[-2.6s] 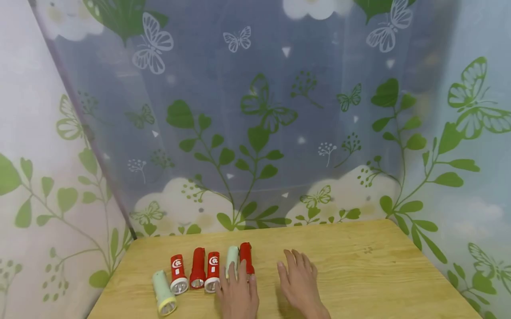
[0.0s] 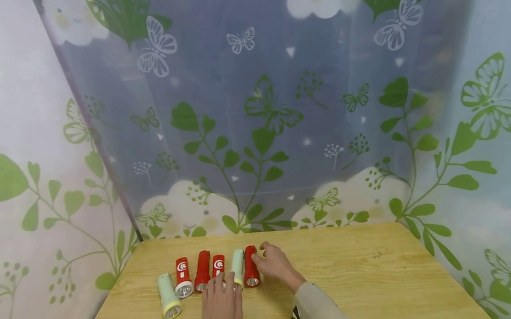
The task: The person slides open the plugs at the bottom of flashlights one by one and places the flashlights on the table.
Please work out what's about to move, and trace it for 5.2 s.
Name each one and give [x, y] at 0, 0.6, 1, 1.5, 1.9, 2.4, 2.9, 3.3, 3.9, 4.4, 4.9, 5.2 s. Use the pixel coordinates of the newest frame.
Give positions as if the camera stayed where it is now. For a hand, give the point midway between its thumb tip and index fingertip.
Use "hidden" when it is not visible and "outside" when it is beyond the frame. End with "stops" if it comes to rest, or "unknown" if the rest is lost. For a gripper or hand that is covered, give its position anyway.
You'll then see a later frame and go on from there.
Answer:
plain red flashlight: [251, 266] [251, 266] [251, 266] [251, 266] [253, 266] [255, 266] [259, 260] [262, 255] [266, 249] [267, 251] [265, 254] [265, 256]
left hand: [239, 276] [232, 278] [227, 279] [226, 279] [226, 277] [227, 276] [229, 273] [233, 262] [245, 250] [251, 240] [258, 234] [258, 230]
right hand: [256, 247] [254, 252] [252, 256] [251, 260] [253, 260] [256, 258] [259, 253] [261, 248] [264, 241] [266, 242] [264, 246] [264, 248]

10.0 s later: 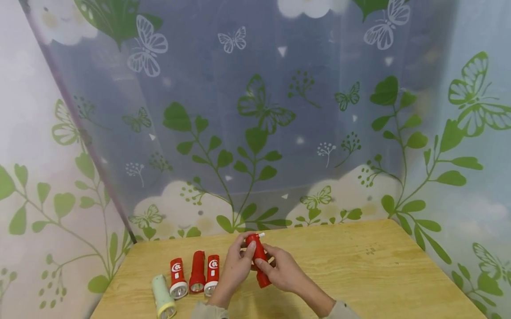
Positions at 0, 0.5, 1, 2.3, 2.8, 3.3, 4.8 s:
plain red flashlight: [259, 260] [265, 257] [278, 254] [300, 264] [305, 266] [310, 268] [313, 272]
left hand: [257, 233] [259, 231] [269, 229] [290, 245] [296, 249] [301, 255] [306, 261]
right hand: [254, 248] [265, 248] [278, 251] [302, 260] [307, 260] [311, 262] [315, 264]

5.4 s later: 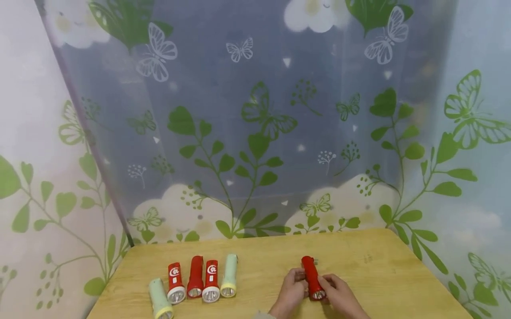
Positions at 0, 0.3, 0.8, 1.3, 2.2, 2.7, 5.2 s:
left hand: [305, 270] [306, 271] [308, 273] [305, 271] [272, 272] [248, 287] unknown
right hand: [315, 271] [316, 271] [319, 270] [321, 270] [294, 239] [269, 247] [236, 257]

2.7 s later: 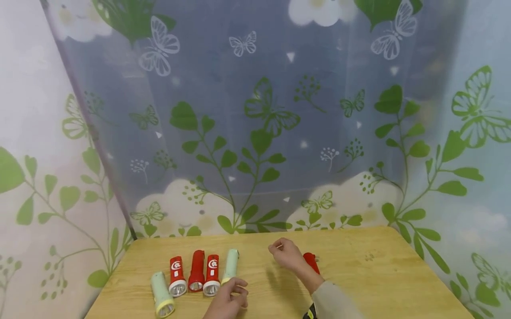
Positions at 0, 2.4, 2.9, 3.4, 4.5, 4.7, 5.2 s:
pale green flashlight with yellow rim: [231, 268] [232, 270] [235, 270] [239, 267] [249, 258] [252, 255] [256, 251]
right hand: [270, 243] [237, 253] [239, 254] [242, 251] [251, 240] [253, 238] [256, 234]

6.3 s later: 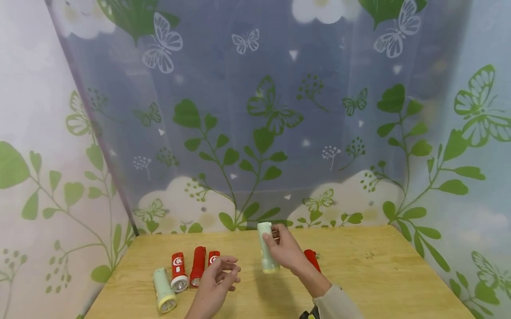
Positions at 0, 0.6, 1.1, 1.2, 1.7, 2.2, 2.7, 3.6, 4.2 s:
pale green flashlight with yellow rim: [267, 247] [271, 245] [270, 246] [270, 247] [267, 249] [263, 252] [262, 253] stops
left hand: [240, 260] [245, 252] [249, 245] [249, 244] [252, 236] stops

